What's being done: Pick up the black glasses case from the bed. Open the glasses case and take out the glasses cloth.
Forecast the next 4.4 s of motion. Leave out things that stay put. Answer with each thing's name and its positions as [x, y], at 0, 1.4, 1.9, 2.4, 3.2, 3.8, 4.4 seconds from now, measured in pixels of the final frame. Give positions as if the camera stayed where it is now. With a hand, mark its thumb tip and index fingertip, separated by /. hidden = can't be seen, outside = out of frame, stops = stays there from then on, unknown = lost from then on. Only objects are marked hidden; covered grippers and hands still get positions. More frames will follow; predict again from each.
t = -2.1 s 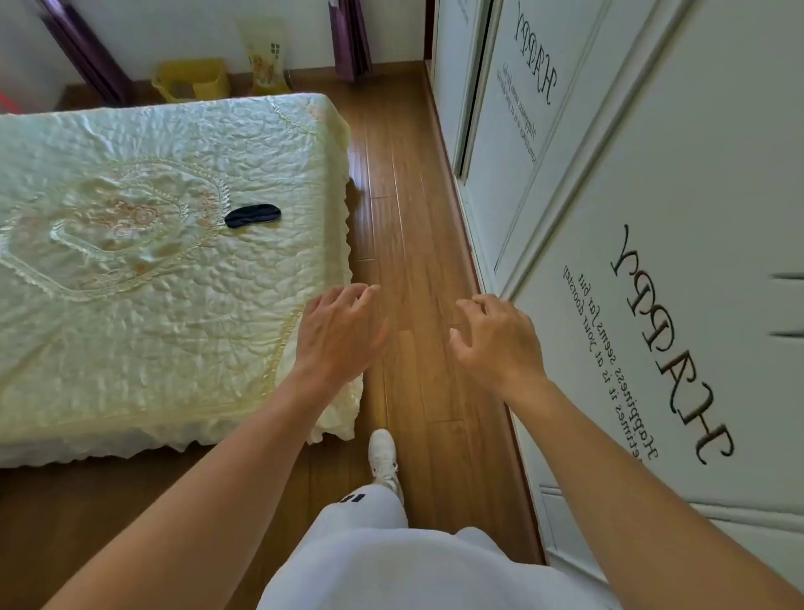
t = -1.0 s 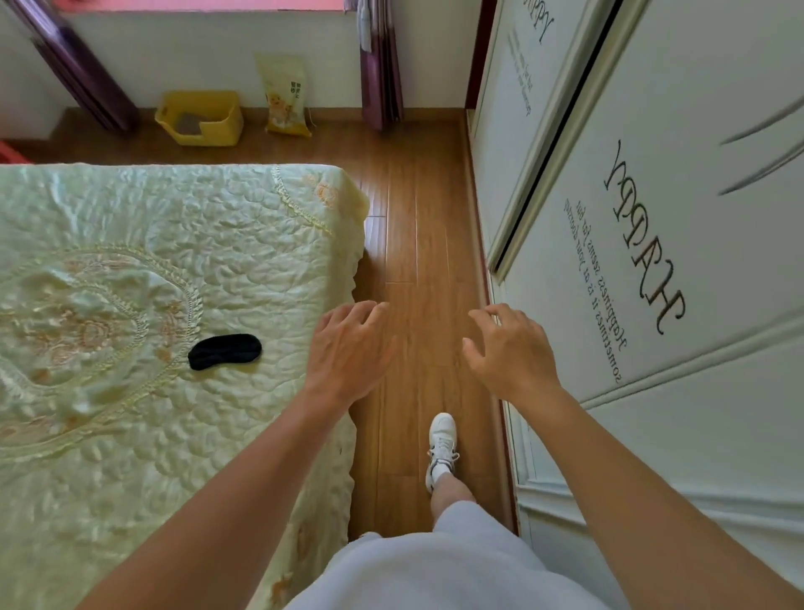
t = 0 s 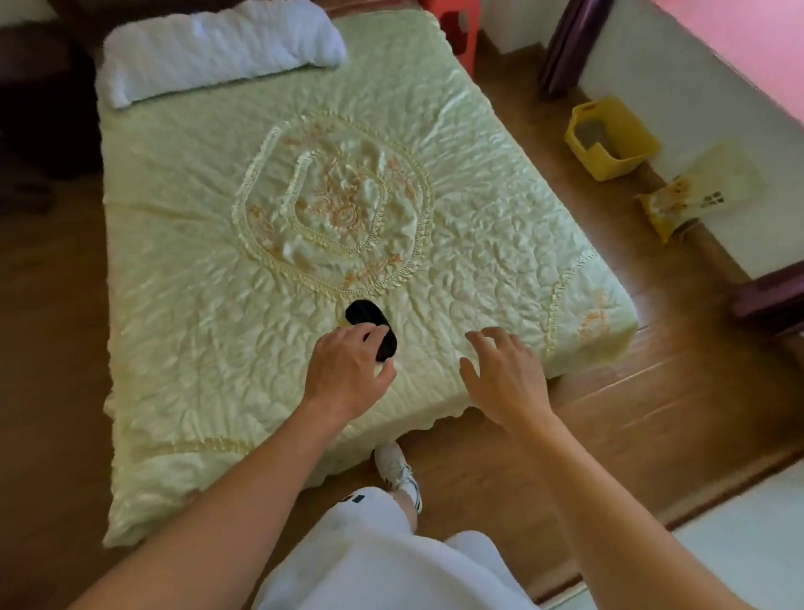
black and light blue eye mask: [372, 327] [372, 327] [369, 328] [371, 327] [356, 251] [311, 185] [295, 199]
left hand: [389, 359]/[382, 329] [361, 337]/[369, 319] [359, 332]/[368, 320] [370, 318]/[361, 327] [352, 237]/[344, 222] [315, 187]/[320, 189] [281, 197]/[297, 186]
right hand: [463, 357]/[470, 333] [390, 352]/[373, 340] [388, 351]/[378, 343] [391, 349]/[379, 342] [355, 224]/[356, 205] [292, 158]/[284, 150] [322, 185]/[277, 168]

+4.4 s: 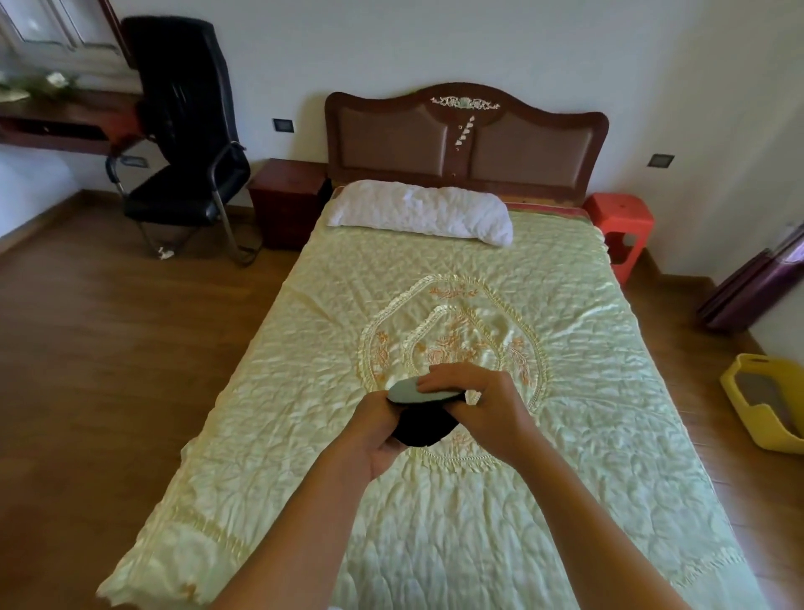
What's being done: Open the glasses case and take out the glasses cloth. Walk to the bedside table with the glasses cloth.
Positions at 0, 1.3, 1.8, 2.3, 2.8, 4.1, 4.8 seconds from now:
black and light blue eye mask: [425, 409] [412, 435] [320, 461] outside outside outside outside
left hand: [414, 400]/[431, 396] [418, 432]/[414, 420] [323, 453]/[321, 444] outside outside outside outside
right hand: [453, 408]/[423, 387] [450, 422]/[437, 422] [356, 442]/[346, 449] outside outside outside outside

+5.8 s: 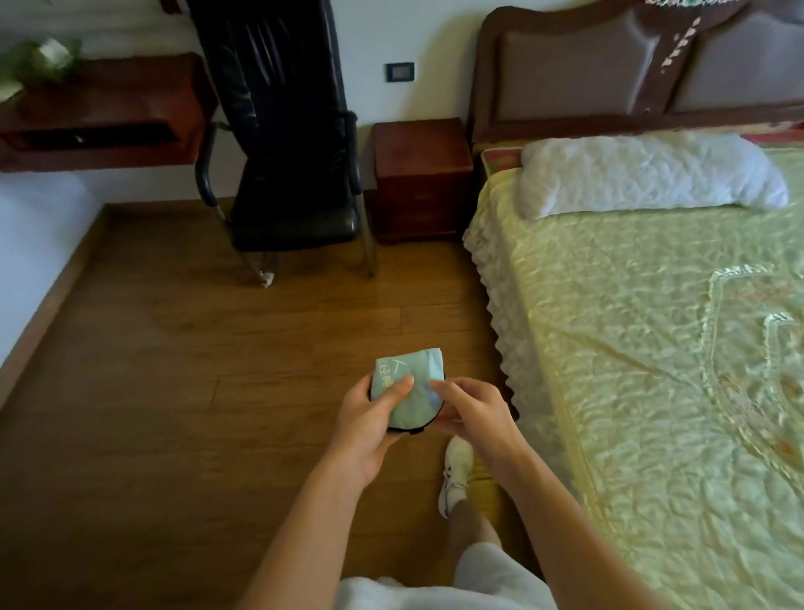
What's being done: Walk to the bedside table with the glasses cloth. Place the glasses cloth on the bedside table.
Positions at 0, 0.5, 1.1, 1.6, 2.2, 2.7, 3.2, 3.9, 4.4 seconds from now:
black and light blue eye mask: [408, 390] [460, 207] [424, 116] [412, 66] [418, 26] [416, 35] [413, 92] [419, 144] [417, 139]
left hand: [413, 382]/[406, 372] [464, 194]/[453, 196] [426, 106]/[421, 106] [413, 55]/[412, 57] [418, 19]/[415, 28] [417, 29]/[415, 36] [413, 91]/[410, 92] [417, 143]/[413, 144] [423, 150]/[419, 141]
right hand: [430, 383]/[425, 390] [475, 192]/[464, 213] [438, 105]/[434, 124] [425, 58]/[421, 70] [431, 16]/[428, 26] [427, 32]/[426, 38] [436, 92]/[437, 96] [443, 158]/[444, 153] [441, 160]/[444, 154]

